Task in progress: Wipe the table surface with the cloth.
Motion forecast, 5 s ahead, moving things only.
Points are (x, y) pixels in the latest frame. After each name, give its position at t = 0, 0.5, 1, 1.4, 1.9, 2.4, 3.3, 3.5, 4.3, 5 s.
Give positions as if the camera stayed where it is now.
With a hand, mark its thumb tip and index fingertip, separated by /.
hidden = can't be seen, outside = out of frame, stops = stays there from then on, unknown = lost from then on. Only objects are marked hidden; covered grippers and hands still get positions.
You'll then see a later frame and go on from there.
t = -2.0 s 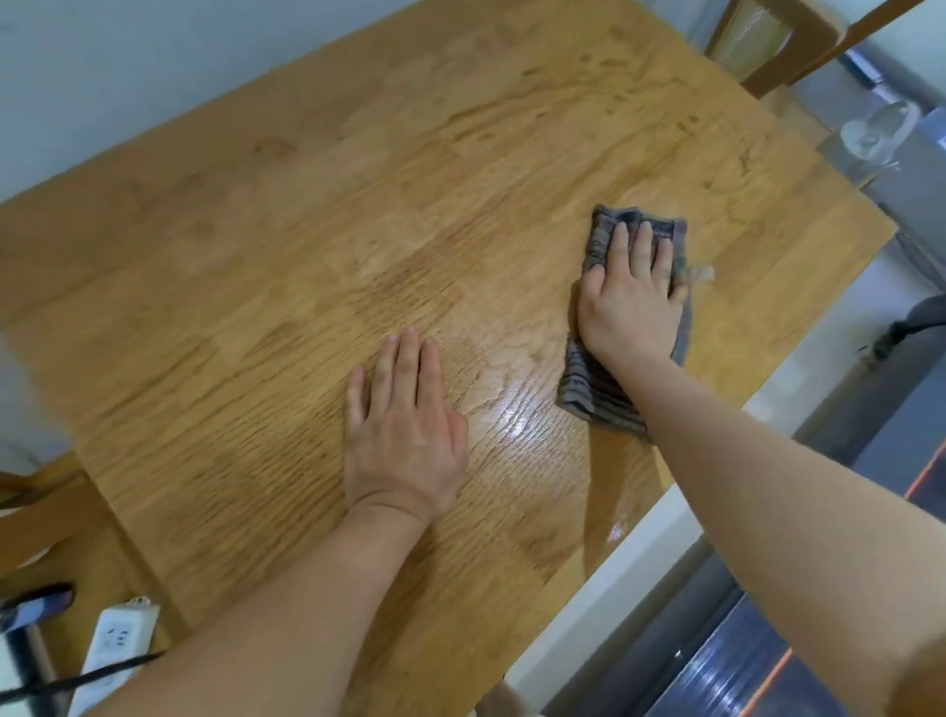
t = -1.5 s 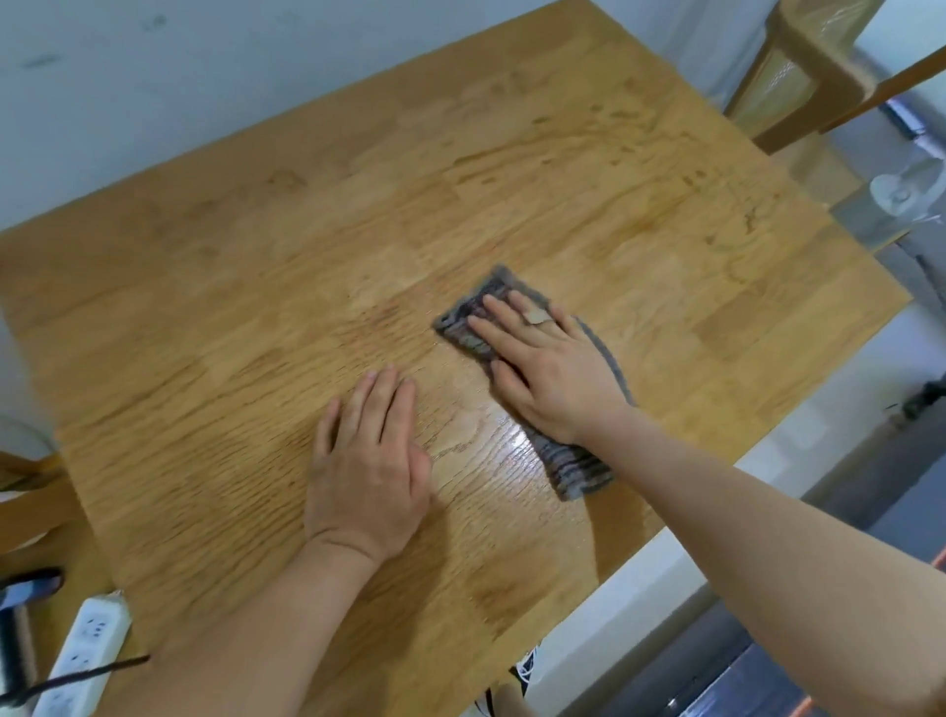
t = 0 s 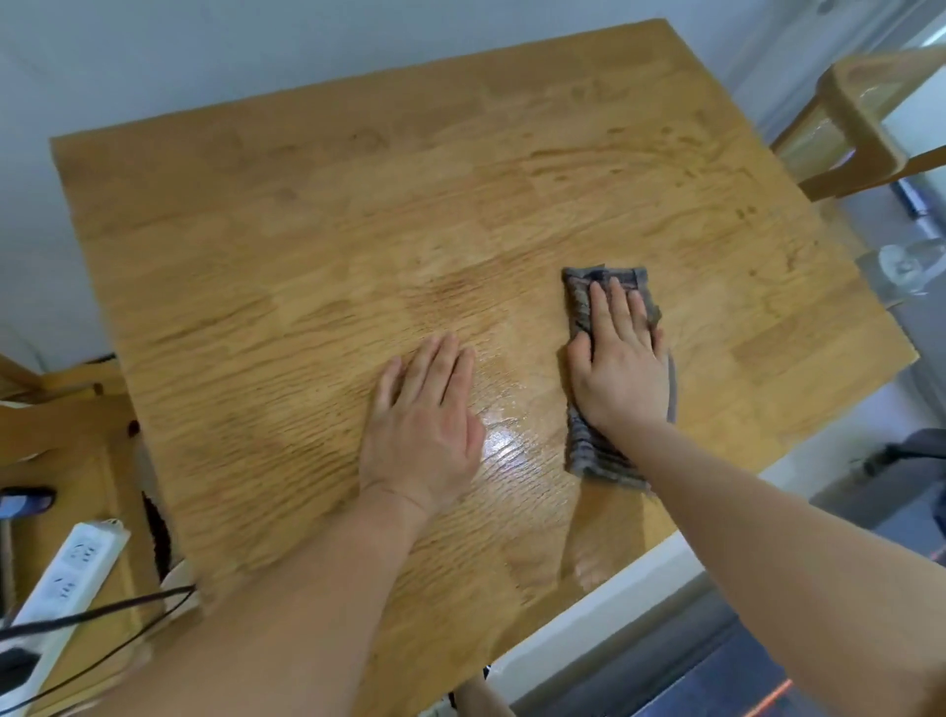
grey striped cloth: (618, 375) (534, 385) (506, 238) (459, 136) (547, 272) (493, 166) (536, 166) (516, 120) (591, 216) (602, 213)
left hand: (476, 405)/(461, 344) (456, 343)/(457, 332) (435, 216)/(425, 212) (437, 229)/(415, 216) (436, 227)/(421, 213) (432, 222)/(415, 208) (468, 194)/(440, 161) (490, 168)/(452, 130) (488, 179)/(450, 146) (484, 183)/(450, 150)
right hand: (584, 334)/(601, 288) (487, 368)/(482, 311) (463, 213)/(450, 170) (413, 107)/(402, 70) (498, 268)/(479, 229) (451, 134)/(451, 99) (493, 145)/(481, 104) (474, 93)/(465, 55) (551, 206)/(535, 168) (560, 196)/(549, 160)

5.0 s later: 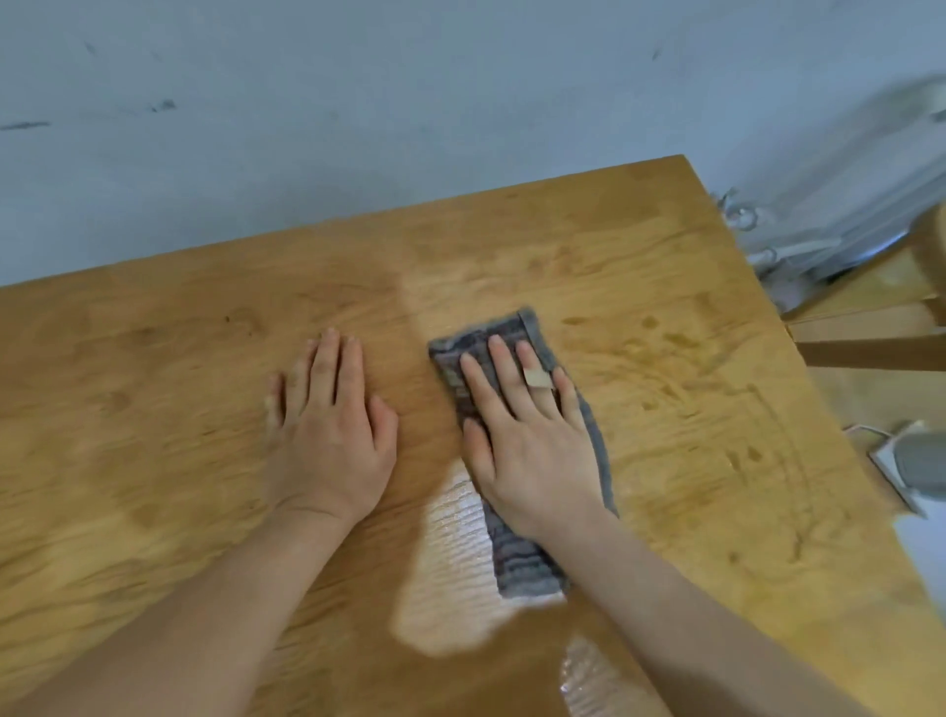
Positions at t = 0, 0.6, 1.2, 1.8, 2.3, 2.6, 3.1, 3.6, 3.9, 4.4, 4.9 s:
grey striped cloth: (529, 449) (510, 261) (529, 312) (616, 482) (581, 334) (616, 443) (507, 292) (597, 414) (617, 625) (662, 667) (803, 608)
left hand: (374, 396)/(346, 342) (433, 366)/(400, 309) (433, 372)/(403, 317) (434, 375)/(403, 321) (435, 377)/(405, 322) (436, 377)/(413, 324) (434, 373)/(414, 320) (423, 374)/(414, 327) (513, 483)/(493, 423) (582, 633)/(567, 550) (587, 624)/(571, 541)
right hand: (473, 421)/(475, 362) (462, 225)/(467, 184) (477, 283)/(477, 237) (563, 460)/(558, 398) (538, 302)/(539, 251) (562, 418)/(553, 359) (459, 273)/(458, 229) (555, 372)/(569, 318) (565, 581)/(571, 508) (630, 604)/(668, 543) (787, 543)/(834, 503)

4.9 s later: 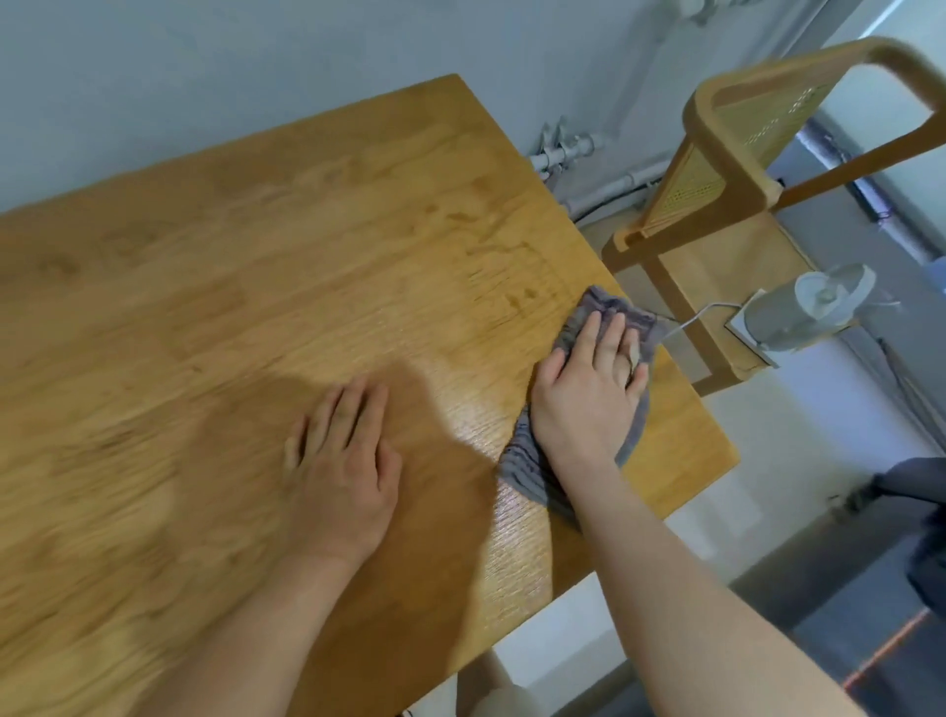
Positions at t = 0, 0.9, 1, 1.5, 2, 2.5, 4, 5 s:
grey striped cloth: (584, 402) (542, 322) (569, 288) (495, 281) (423, 326) (413, 231) (476, 164) (463, 181)
left hand: (384, 436)/(377, 386) (365, 297)/(359, 259) (361, 292)/(353, 254) (350, 290)/(339, 253) (350, 289)/(338, 256) (348, 290)/(339, 258) (384, 202)/(373, 166) (382, 204)/(370, 171)
right hand: (558, 351)/(595, 315) (497, 297)/(501, 247) (528, 252)/(545, 210) (449, 255)/(448, 212) (378, 304)/(375, 267) (362, 207)/(359, 167) (436, 141)/(439, 112) (420, 159)/(413, 129)

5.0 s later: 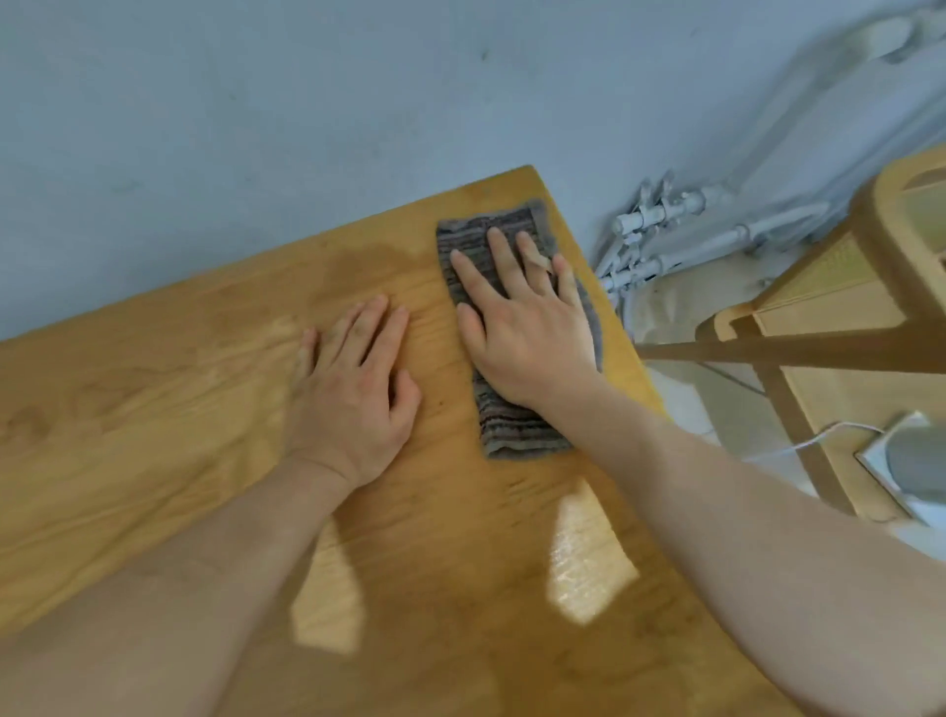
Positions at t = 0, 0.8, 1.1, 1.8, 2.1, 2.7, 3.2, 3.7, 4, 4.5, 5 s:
grey striped cloth: (520, 330) outside outside outside outside outside (706, 666) (599, 412) (544, 292) (505, 242) (626, 465)
left hand: (406, 370)/(399, 311) (508, 678)/(506, 573) outside/(493, 623) (680, 671)/(683, 595) (680, 674)/(687, 598) (675, 673)/(695, 607) (673, 524)/(667, 440) (566, 363)/(559, 316) (562, 350)/(531, 295) (559, 359)/(532, 312) (551, 358)/(536, 307)
right hand: (464, 303)/(462, 254) outside/(536, 644) (770, 713)/(837, 659) (794, 622)/(738, 622) (832, 707)/outside outside (745, 559)/(747, 592) (614, 306)/(614, 343) (552, 195)/(554, 232) (533, 178)/(525, 185) (653, 389)/(659, 423)

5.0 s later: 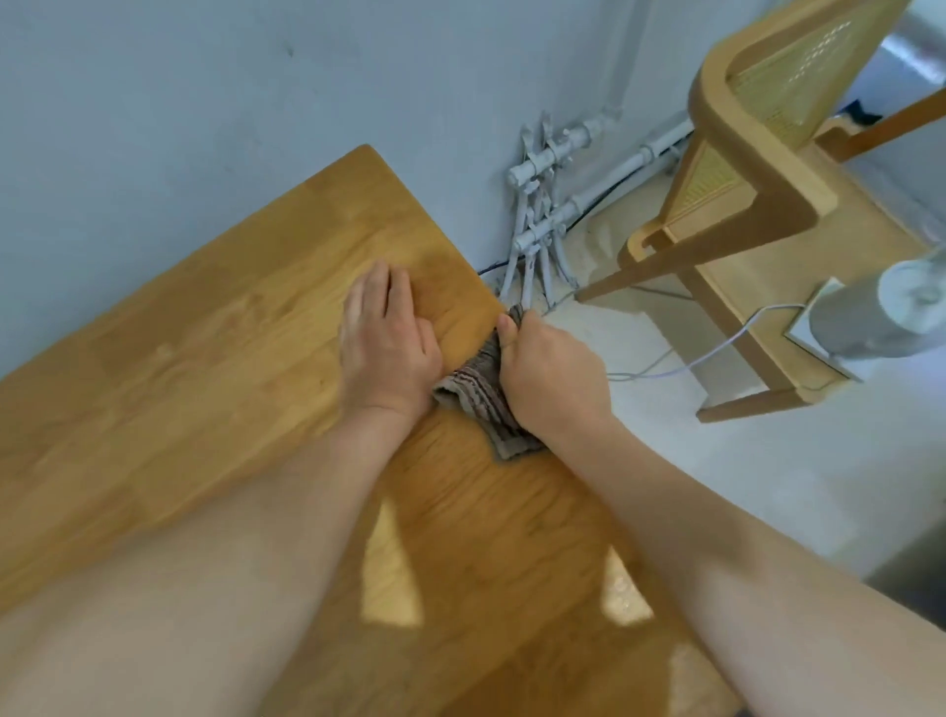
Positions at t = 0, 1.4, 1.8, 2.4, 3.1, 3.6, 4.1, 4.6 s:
grey striped cloth: (500, 390) (671, 641) outside (629, 694) outside outside outside outside
left hand: (408, 313)/(392, 272) (544, 694)/(536, 590) (532, 687)/(536, 592) (522, 682)/(530, 589) outside outside outside outside
right hand: (503, 315)/(523, 346) (785, 636)/(764, 624) outside/(688, 715) outside/(701, 679) outside outside outside outside

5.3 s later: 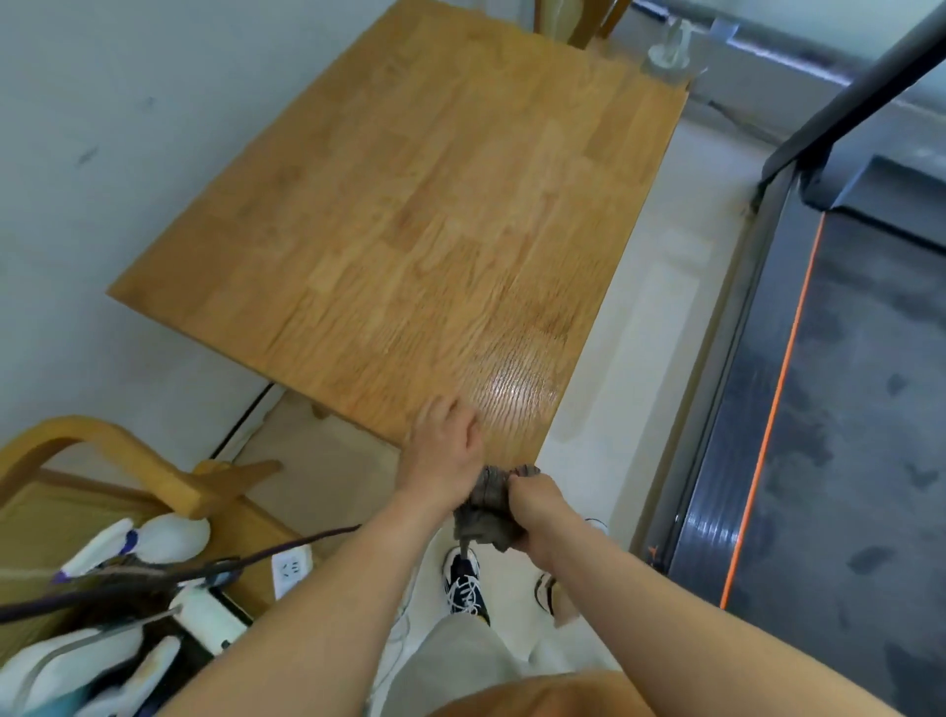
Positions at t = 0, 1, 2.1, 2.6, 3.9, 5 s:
grey striped cloth: (494, 506) (474, 451) (376, 394) (276, 340) (160, 278) (227, 297)
left hand: (474, 419)/(479, 412) (420, 469)/(406, 471) (349, 401)/(366, 421) (244, 346)/(258, 372) (123, 278)/(102, 304) (208, 275)/(143, 303)
right hand: (511, 483)/(500, 487) (491, 449)/(471, 411) (449, 334)/(428, 307) (450, 337)/(434, 311) (323, 281)/(313, 252) (336, 237)/(314, 219)

